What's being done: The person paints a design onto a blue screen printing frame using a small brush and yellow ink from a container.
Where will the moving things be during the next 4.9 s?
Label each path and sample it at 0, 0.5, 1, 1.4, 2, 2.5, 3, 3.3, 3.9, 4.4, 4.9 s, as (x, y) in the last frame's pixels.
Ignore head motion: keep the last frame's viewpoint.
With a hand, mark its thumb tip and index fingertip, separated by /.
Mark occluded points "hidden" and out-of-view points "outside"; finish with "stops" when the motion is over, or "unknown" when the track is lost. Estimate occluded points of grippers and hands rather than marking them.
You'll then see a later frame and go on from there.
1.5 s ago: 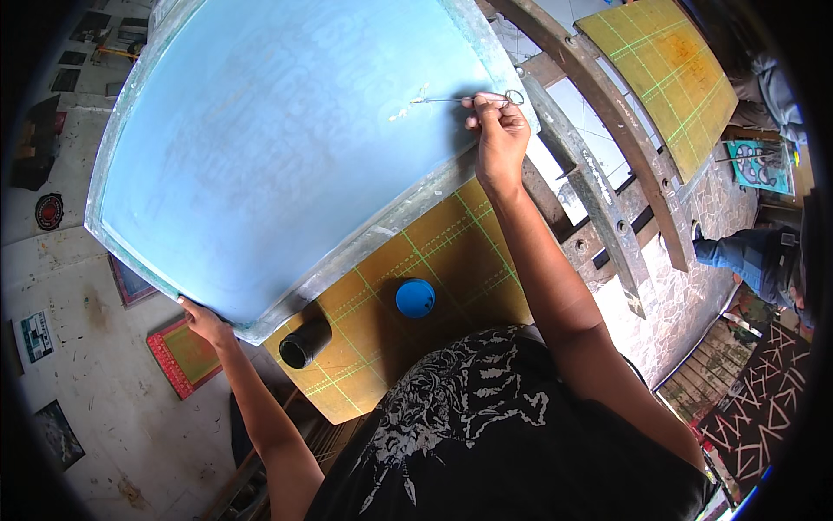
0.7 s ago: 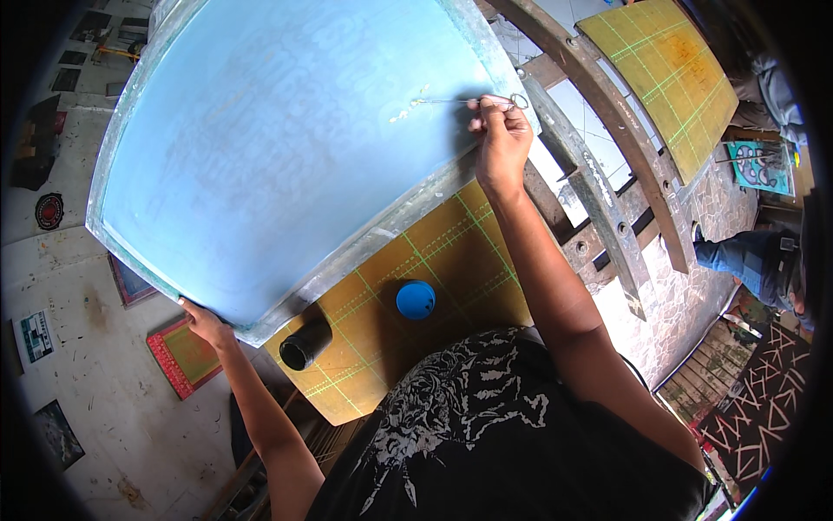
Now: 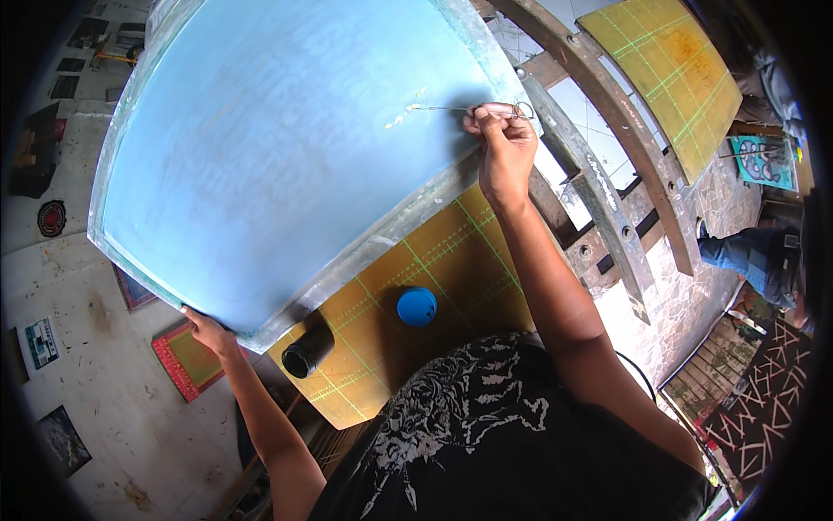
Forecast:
thin metal tool with ring handle: (474, 109) (475, 118) (485, 115) (474, 117) (473, 119) (472, 118) (475, 134) (465, 141) (463, 143) (454, 149) (450, 149)
right hand: (480, 113)/(482, 108) (478, 122)/(483, 117) (491, 119)/(495, 119) (478, 121)/(484, 121) (474, 121)/(478, 121) (474, 119)/(479, 120) (475, 138)/(483, 137) (464, 143)/(474, 144) (460, 144)/(472, 146) (452, 154)/(462, 155) (448, 153)/(456, 156)

